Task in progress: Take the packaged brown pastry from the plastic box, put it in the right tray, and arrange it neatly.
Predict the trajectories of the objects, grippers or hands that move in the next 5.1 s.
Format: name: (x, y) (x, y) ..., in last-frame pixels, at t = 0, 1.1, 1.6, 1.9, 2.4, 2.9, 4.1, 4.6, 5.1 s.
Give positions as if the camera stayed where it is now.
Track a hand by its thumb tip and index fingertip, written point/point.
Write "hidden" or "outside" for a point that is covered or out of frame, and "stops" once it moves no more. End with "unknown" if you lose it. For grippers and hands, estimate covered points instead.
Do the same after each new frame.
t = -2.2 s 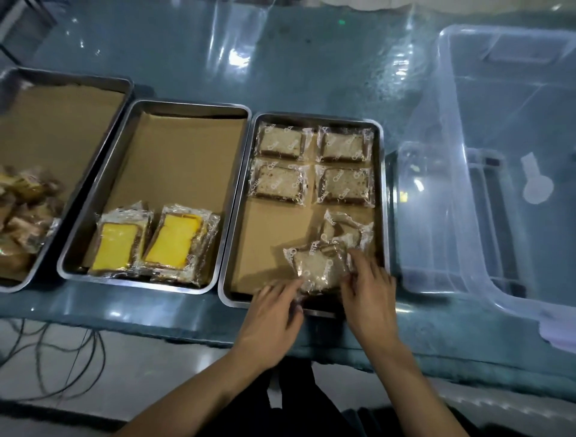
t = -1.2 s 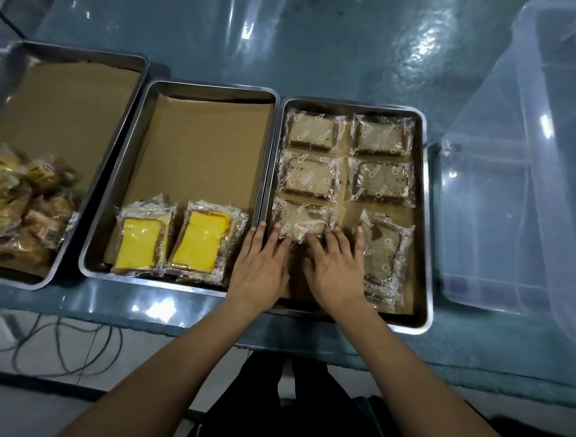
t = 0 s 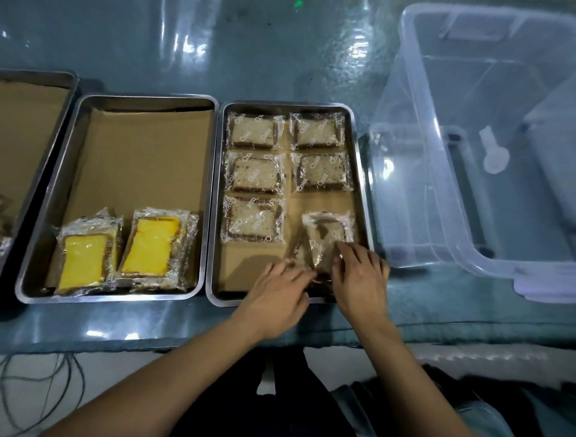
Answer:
packaged brown pastry: (326, 241) (288, 251) (254, 260) (253, 262) (252, 263) (256, 266) stops
packaged brown pastry: hidden (317, 239) (317, 239) (317, 239) (317, 238) (326, 242) (273, 217) (268, 216) (268, 217)
packaged brown pastry: hidden hidden hidden hidden hidden hidden (333, 243) (338, 241) (326, 264)
left hand: (309, 299)/(317, 279) (276, 288)/(276, 263) (254, 290)/(256, 270) (258, 294)/(259, 273) (285, 262)/(292, 237) (310, 245)/(310, 212) (267, 235)/(268, 210) (269, 250)/(275, 220) (254, 243)/(256, 218)
right hand: (338, 260)/(339, 244) (307, 266)/(310, 242) (275, 281)/(275, 268) (288, 281)/(284, 263) (317, 280)/(320, 269) (324, 284)/(342, 255) (311, 257)/(333, 240) (343, 273)/(322, 251) (317, 259)/(310, 237)

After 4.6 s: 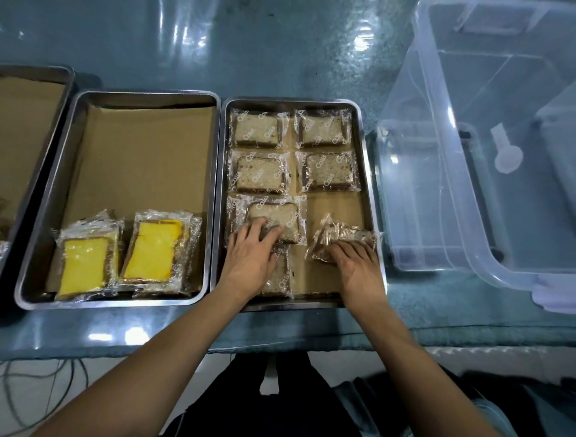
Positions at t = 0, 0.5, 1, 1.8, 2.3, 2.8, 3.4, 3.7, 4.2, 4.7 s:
packaged brown pastry: (275, 220) (275, 221) (297, 216) (332, 216) stops
packaged brown pastry: (345, 243) (333, 268) stops
left hand: (274, 253)/(280, 223) (259, 247)/(262, 221) (281, 252)/(282, 220) (272, 253)/(272, 219) (280, 290)/(288, 263) (271, 271)/(281, 247) (272, 233)/(275, 209) (281, 190)/(284, 166) (273, 164)/(274, 147) (269, 155)/(268, 131)
right hand: (351, 277)/(329, 254) (324, 263)/(316, 241) (312, 241)/(320, 211) (314, 243)/(321, 211) (324, 282)/(324, 259) (325, 262)/(325, 239) (318, 227)/(323, 203) (311, 185)/(317, 162) (313, 161)/(320, 142) (313, 150)/(322, 132)

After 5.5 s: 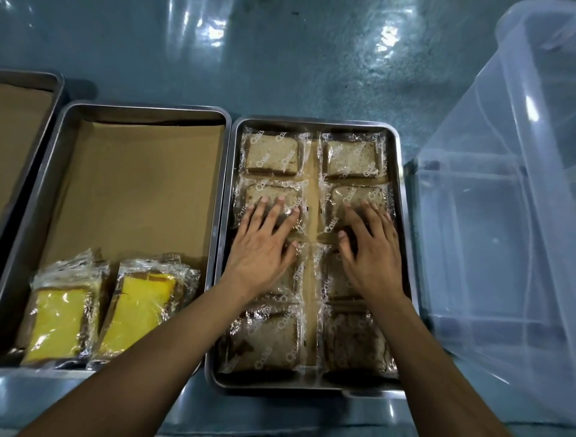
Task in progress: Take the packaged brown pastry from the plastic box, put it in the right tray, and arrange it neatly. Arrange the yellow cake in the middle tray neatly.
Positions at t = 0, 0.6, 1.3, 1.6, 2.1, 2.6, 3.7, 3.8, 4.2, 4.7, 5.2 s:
packaged yellow cake: (138, 312) (138, 312) (138, 312) (138, 312) (138, 312) (160, 300) (148, 301) (148, 302) (155, 236) (168, 207) (192, 147)
left hand: (296, 237)/(295, 203) (283, 305)/(286, 266) (283, 328)/(287, 288) (283, 333)/(290, 294) (266, 351)/(269, 314) (123, 345)/(135, 309) (79, 334)/(98, 296) (81, 328)/(100, 295) (104, 261)/(116, 233) (130, 246)/(141, 215) (160, 182)/(167, 154)
right hand: (344, 234)/(351, 207) (346, 304)/(349, 274) (349, 330)/(356, 292) (350, 333)/(357, 296) (318, 327)/(318, 285) (186, 371)/(175, 345) (151, 332)/(165, 310) (149, 324)/(163, 304) (152, 244)/(165, 219) (163, 232)/(173, 212) (185, 179)/(198, 154)

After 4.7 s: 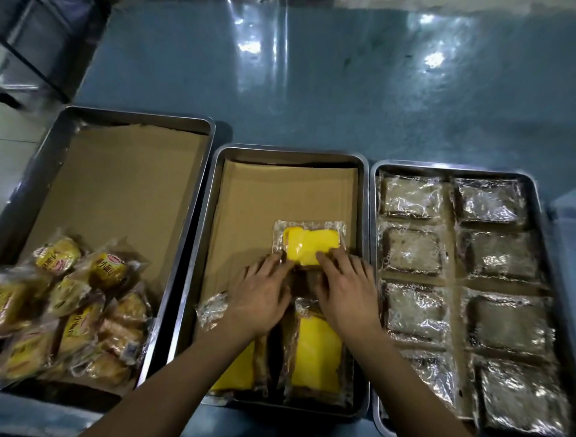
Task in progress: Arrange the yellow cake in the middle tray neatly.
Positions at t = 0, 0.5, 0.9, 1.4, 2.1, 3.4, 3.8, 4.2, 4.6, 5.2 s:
packaged yellow cake: (311, 245) (328, 188) stops
packaged yellow cake: (234, 363) (234, 363) (234, 363) (234, 363) (233, 332) (244, 244) (249, 196) (251, 183) stops
packaged yellow cake: hidden hidden hidden hidden (251, 347) (251, 347) (251, 347) (251, 347) (251, 347) (246, 331)
left hand: (290, 283)/(293, 253) (306, 222)/(309, 195) (303, 222)/(305, 194) (237, 321)/(251, 293) (212, 362)/(212, 329) (230, 288)/(228, 261) (239, 232)/(234, 208) (240, 222)/(236, 193) (230, 266)/(233, 239) (227, 399)/(233, 366)
right hand: (319, 272)/(322, 252) (332, 220)/(338, 196) (332, 218)/(337, 193) (282, 295)/(278, 272) (262, 353)/(264, 340) (255, 280)/(258, 255) (259, 231)/(261, 206) (260, 219)/(260, 194) (262, 255)/(259, 229) (258, 339)/(255, 324)

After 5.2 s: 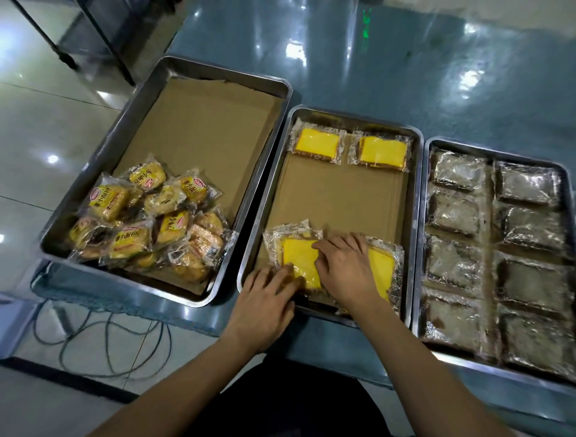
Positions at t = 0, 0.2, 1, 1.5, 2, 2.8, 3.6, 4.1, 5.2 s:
packaged yellow cake: (300, 262) (292, 255) (290, 253) (296, 232) (343, 208) (375, 192) stops
packaged yellow cake: hidden hidden hidden (302, 271) (302, 271) (302, 271) (297, 258) (291, 248) (300, 196)
left hand: (290, 302)/(294, 281) (290, 302)/(289, 276) (270, 288)/(267, 267) (288, 262)/(278, 236) (329, 229)/(328, 209) (358, 210)/(358, 193) (275, 293)/(281, 275) (269, 269)/(278, 244) (289, 216)/(284, 195)
right hand: (323, 257)/(317, 249) (320, 261)/(316, 251) (309, 254)/(313, 231) (329, 231)/(325, 210) (359, 222)/(364, 210) (374, 207)/(382, 195) (316, 256)/(316, 253) (305, 261)/(311, 232) (316, 220)/(321, 209)

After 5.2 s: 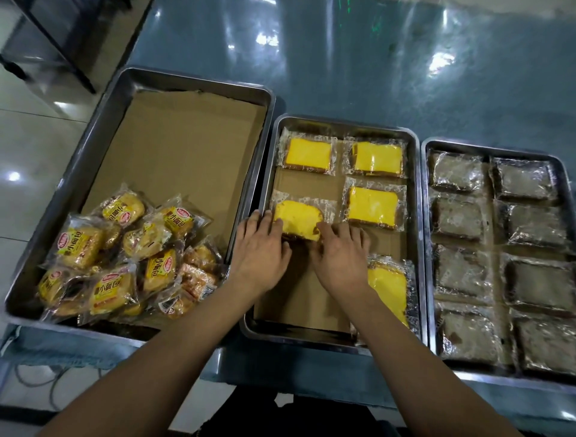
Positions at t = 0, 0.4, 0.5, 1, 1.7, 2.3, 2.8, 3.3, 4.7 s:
packaged yellow cake: (298, 218) (300, 207) (300, 200) stops
packaged yellow cake: (387, 294) (387, 294) (387, 294) (387, 294) (384, 297) (386, 310) (351, 285) (300, 260) (300, 255)
packaged yellow cake: hidden hidden hidden hidden hidden (386, 308) (386, 308) (386, 308) (391, 322)
left hand: (288, 243)/(280, 218) (293, 243)/(291, 214) (294, 238)/(291, 208) (299, 239)/(297, 212) (349, 339)/(371, 309) (346, 324)/(359, 294) (320, 310)/(327, 279) (278, 282)/(283, 261) (354, 307)/(358, 283)
right hand: (318, 243)/(322, 229) (311, 243)/(318, 217) (312, 239)/(319, 211) (320, 237)/(321, 211) (398, 332)/(402, 309) (400, 330)/(423, 310) (369, 299)/(376, 275) (316, 275)/(318, 256) (397, 335)/(404, 321)

